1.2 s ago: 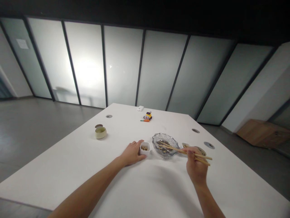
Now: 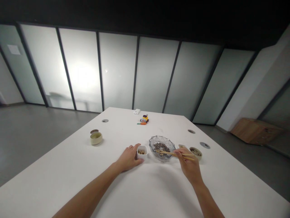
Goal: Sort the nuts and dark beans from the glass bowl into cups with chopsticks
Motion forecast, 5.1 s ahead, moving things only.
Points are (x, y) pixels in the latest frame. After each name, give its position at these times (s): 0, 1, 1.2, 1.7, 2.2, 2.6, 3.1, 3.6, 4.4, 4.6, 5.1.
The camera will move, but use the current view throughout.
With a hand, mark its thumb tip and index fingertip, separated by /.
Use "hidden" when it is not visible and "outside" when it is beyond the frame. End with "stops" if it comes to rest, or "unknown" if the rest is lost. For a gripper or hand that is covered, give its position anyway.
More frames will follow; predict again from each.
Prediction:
pair of wooden chopsticks: (177, 154) (171, 155) (171, 155) (171, 155) (171, 155) (171, 155) (171, 154) (174, 153) (169, 155) stops
right hand: (175, 151)/(173, 154) (170, 153)/(169, 156) (170, 154)/(169, 156) (170, 154)/(168, 156) (171, 153)/(169, 156) (171, 153)/(169, 155) (172, 152)/(170, 155) (175, 151)/(171, 152) (168, 154)/(167, 156) stops

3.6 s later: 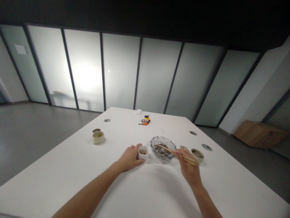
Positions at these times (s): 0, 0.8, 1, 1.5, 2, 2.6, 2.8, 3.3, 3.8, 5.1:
right hand: (177, 152)/(173, 153) (170, 154)/(168, 157) (170, 154)/(168, 156) (170, 154)/(168, 156) (171, 153)/(168, 156) (172, 153)/(170, 156) (172, 153)/(169, 157) (174, 152)/(171, 155) stops

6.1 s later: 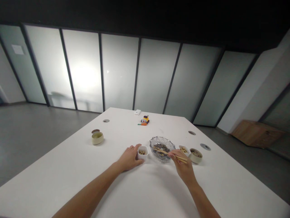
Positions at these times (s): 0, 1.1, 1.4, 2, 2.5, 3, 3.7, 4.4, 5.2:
pair of wooden chopsticks: (170, 155) (172, 154) (172, 153) (170, 155) (183, 156) (179, 153) (175, 153) (177, 155) (172, 155)
right hand: (170, 154)/(169, 156) (173, 153)/(169, 155) (175, 151)/(171, 153) (176, 152)/(172, 155) (183, 148)/(180, 151) (180, 150)/(177, 152) (175, 151)/(172, 150) (176, 151)/(173, 151) (171, 154)/(169, 156)

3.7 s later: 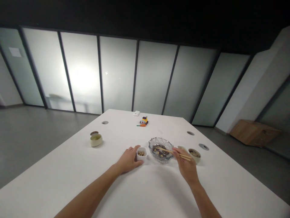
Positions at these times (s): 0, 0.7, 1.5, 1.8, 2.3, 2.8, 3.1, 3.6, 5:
right hand: (174, 152)/(171, 150) (175, 151)/(172, 152) (170, 154)/(168, 156) (170, 154)/(168, 156) (171, 154)/(169, 157) (176, 151)/(173, 153) (179, 150)/(175, 152) (179, 149)/(175, 153) (179, 142)/(177, 149)

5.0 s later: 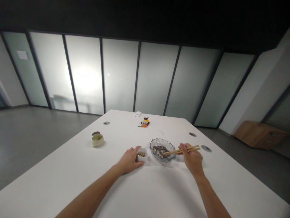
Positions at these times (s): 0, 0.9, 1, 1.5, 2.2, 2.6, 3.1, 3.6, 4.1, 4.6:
pair of wooden chopsticks: (180, 151) (181, 149) (182, 148) (169, 152) stops
right hand: (181, 143)/(179, 150) (183, 142)/(179, 147) (184, 142)/(180, 147) (170, 147)/(166, 152) (167, 149)/(165, 154) (166, 149)/(165, 154) (166, 149)/(164, 154) (171, 146)/(169, 151) (170, 148)/(168, 152) (169, 149)/(167, 153)

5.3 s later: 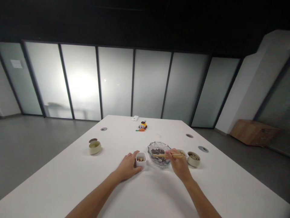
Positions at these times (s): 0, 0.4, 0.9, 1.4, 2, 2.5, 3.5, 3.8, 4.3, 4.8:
pair of wooden chopsticks: (169, 156) (170, 154) (169, 153) (175, 153) (171, 154) (171, 156) (169, 155) (170, 155) (172, 163) (169, 167)
small white square cup: (141, 159) (141, 159) (141, 159) (141, 159) (141, 159) (141, 159) (141, 159) (141, 159) (141, 159) (148, 167)
left hand: (141, 169)/(140, 153) (140, 169)/(139, 153) (141, 169)/(140, 153) (141, 169)/(140, 154) (141, 169)/(140, 153) (140, 169)/(140, 154) (140, 169)/(140, 153) (140, 169)/(140, 153) (142, 171)/(141, 154) (149, 181)/(149, 160)
right hand: (167, 151)/(166, 158) (169, 150)/(167, 156) (172, 148)/(168, 153) (176, 147)/(172, 153) (169, 151)/(167, 155) (169, 150)/(168, 157) (167, 151)/(165, 155) (169, 151)/(167, 156) (166, 157)/(164, 160) (151, 169)/(151, 159)

